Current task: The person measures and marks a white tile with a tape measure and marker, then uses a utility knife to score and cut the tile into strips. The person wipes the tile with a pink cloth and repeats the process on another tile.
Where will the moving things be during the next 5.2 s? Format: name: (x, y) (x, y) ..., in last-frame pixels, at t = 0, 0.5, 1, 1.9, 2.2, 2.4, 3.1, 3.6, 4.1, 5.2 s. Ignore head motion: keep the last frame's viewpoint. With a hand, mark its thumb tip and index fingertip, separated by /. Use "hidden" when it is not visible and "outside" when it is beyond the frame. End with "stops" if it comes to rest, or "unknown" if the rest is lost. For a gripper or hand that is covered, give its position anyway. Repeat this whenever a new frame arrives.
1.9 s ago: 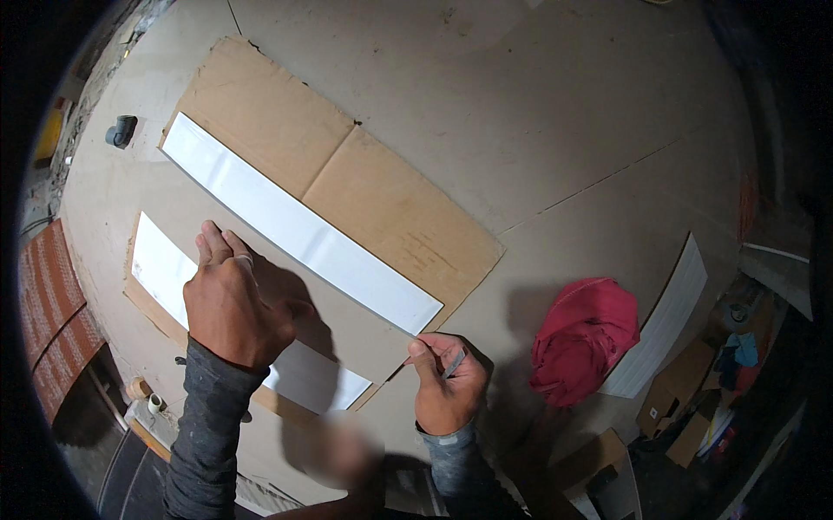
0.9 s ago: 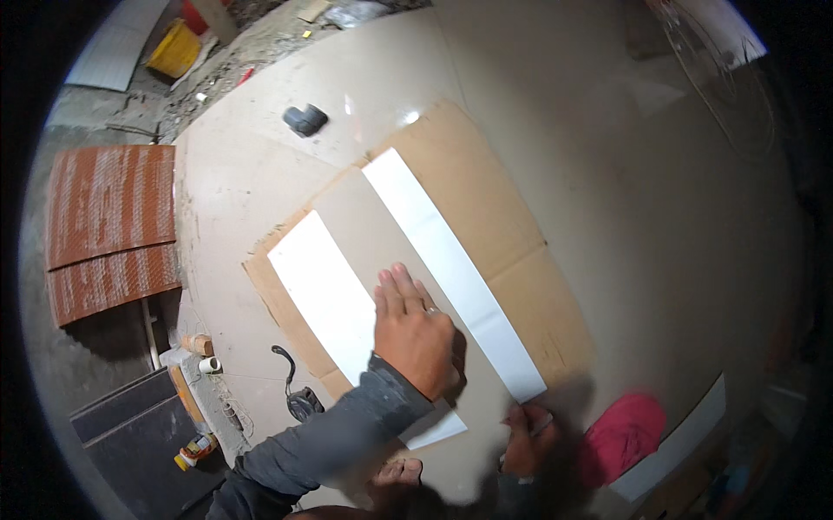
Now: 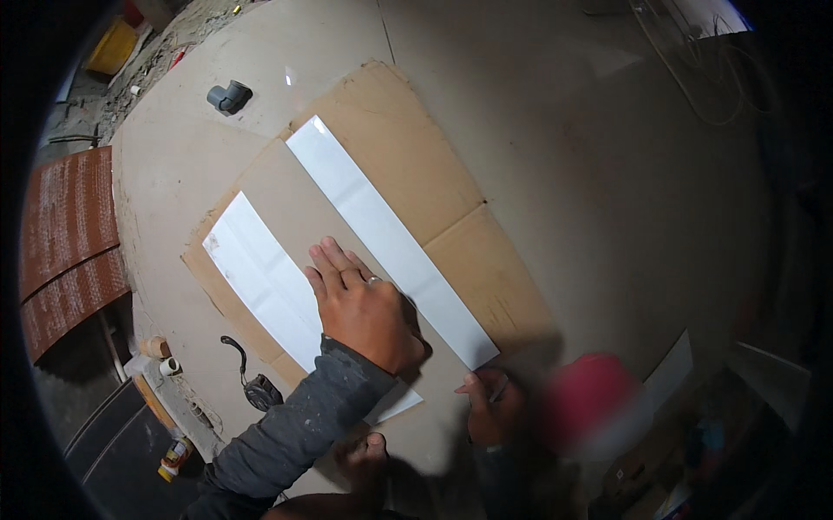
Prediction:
utility knife blade: (497, 390) (512, 376) (477, 368) (473, 374) (473, 375) (455, 356) (468, 368) (450, 348) (452, 348) (414, 308)
left hand: (396, 335)/(348, 264) (399, 333)/(344, 262) (391, 330)/(333, 252) (393, 326)/(333, 248) (392, 328)/(332, 249) (391, 326)/(333, 249) (393, 325)/(342, 259) (391, 324)/(337, 252) (392, 320)/(345, 256) (393, 323)/(331, 248)
right hand: (471, 379)/(473, 379) (495, 378)/(494, 376) (484, 382)/(488, 373) (477, 385)/(476, 377) (473, 386)/(473, 376) (463, 373)/(462, 364) (471, 376)/(473, 379) (456, 357)/(454, 350) (456, 361)/(453, 354) (424, 320)/(424, 323)

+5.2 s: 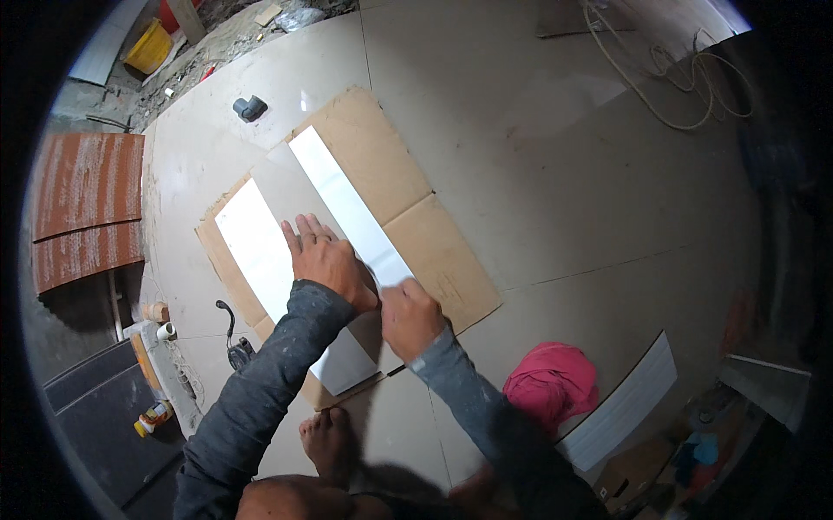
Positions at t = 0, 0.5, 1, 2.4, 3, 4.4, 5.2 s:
beige tile strip: (333, 257) (333, 259) (334, 259) (333, 264) (333, 259) (321, 239) (312, 231)
utility knife blade: (379, 286) (374, 281) (381, 284) (405, 269) (428, 281) (385, 167) (375, 171)
left hand: (362, 300)/(316, 233) (361, 298)/(314, 232) (365, 297)/(316, 230) (371, 303)/(318, 232) (373, 299)/(321, 232) (353, 281)/(337, 252) (358, 289)/(332, 256)
right hand: (387, 296)/(387, 300) (382, 294)/(382, 295) (387, 301)/(392, 295) (444, 295)/(442, 282) (432, 287)/(428, 275) (359, 169)/(366, 163) (351, 176)/(362, 172)

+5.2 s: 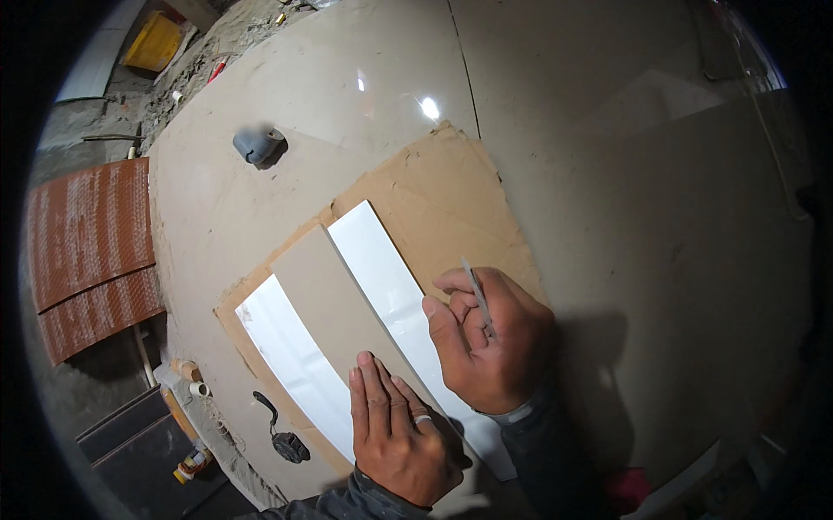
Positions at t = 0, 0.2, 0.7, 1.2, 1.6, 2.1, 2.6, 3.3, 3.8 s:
beige tile strip: (374, 354) (374, 353) (374, 354) (375, 367) (388, 409) (388, 415) (363, 426) (375, 421) (388, 409)
utility knife blade: (478, 296) (481, 298) (481, 292) (483, 273) (590, 268) (482, 491) (470, 487) (504, 484) (519, 481)
left hand: (434, 435)/(401, 386) (430, 430)/(400, 385) (428, 433)/(398, 383) (429, 449)/(394, 382) (328, 236)/(285, 195) (308, 247)/(280, 220) (299, 267)/(278, 233) (315, 254)/(298, 222) (317, 248)/(313, 214)
right hand: (437, 301)/(456, 293) (441, 302)/(459, 297) (442, 296)/(457, 285) (455, 284)/(464, 276) (560, 306)/(527, 297) (452, 478)/(463, 479) (445, 478)/(451, 484) (478, 469)/(483, 472) (494, 466)/(494, 471)

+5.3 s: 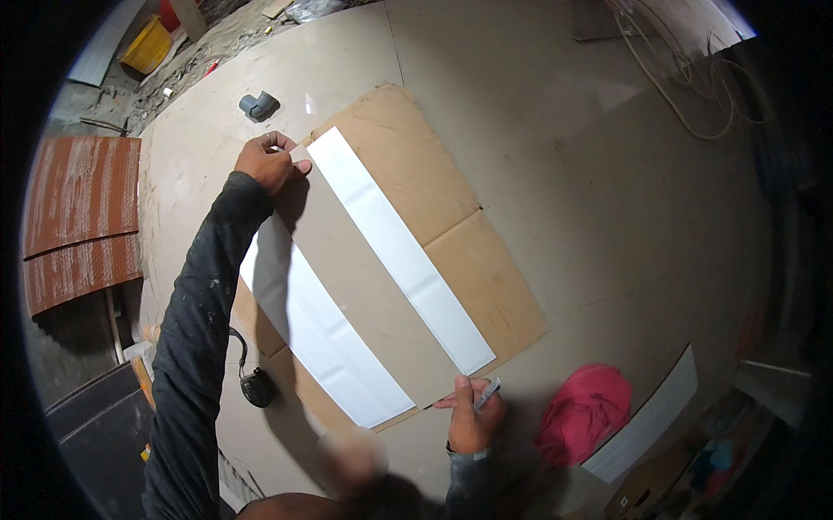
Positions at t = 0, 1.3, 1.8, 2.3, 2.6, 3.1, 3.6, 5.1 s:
left hand: (303, 160)/(292, 154) (278, 150)/(272, 141) (270, 153)/(274, 143) (272, 152)/(275, 141) (270, 153)/(271, 143) (294, 162)/(283, 147) (306, 176)/(295, 176) (353, 266)/(295, 185)

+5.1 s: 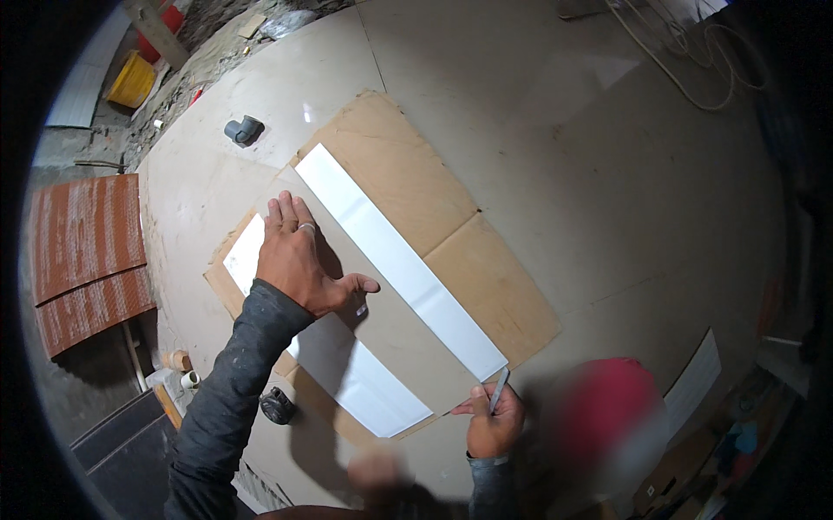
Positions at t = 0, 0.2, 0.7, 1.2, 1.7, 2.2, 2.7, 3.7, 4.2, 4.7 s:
left hand: (358, 280)/(291, 205) (368, 282)/(290, 207) (360, 282)/(284, 215) (353, 280)/(283, 206) (351, 275)/(284, 204) (341, 271)/(280, 200) (345, 274)/(283, 199) (372, 309)/(322, 253) (385, 319)/(315, 239) (377, 323)/(315, 239)

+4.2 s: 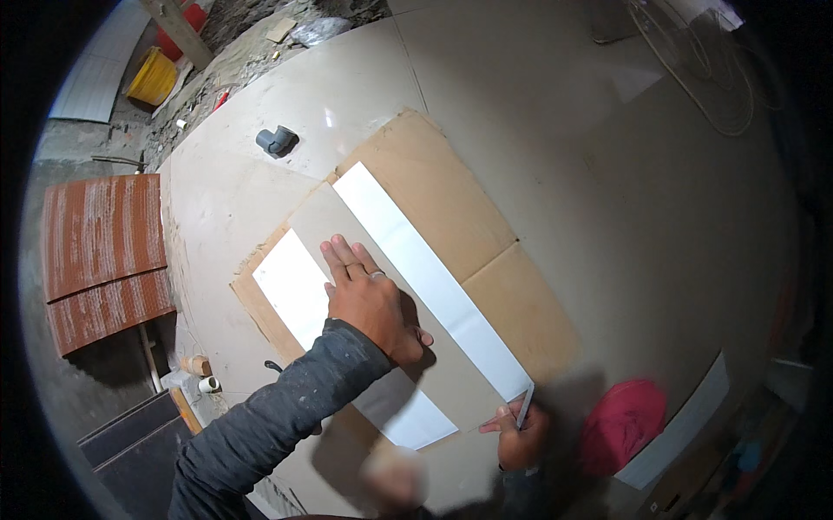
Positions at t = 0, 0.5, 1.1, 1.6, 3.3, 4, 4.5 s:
utility knife blade: (525, 404) (525, 404) (526, 406) (531, 389) (468, 363) (468, 363) (435, 324)
left hand: (416, 338)/(349, 256) (407, 342)/(349, 256) (405, 335)/(343, 274) (387, 341)/(340, 261) (388, 331)/(340, 253) (398, 335)/(344, 262) (401, 333)/(343, 257)
right hand: (501, 408)/(500, 413) (500, 410)/(497, 416) (500, 414)/(503, 422) (522, 393)/(523, 386) (489, 390)/(488, 379) (478, 378)/(476, 369) (452, 348)/(449, 338)

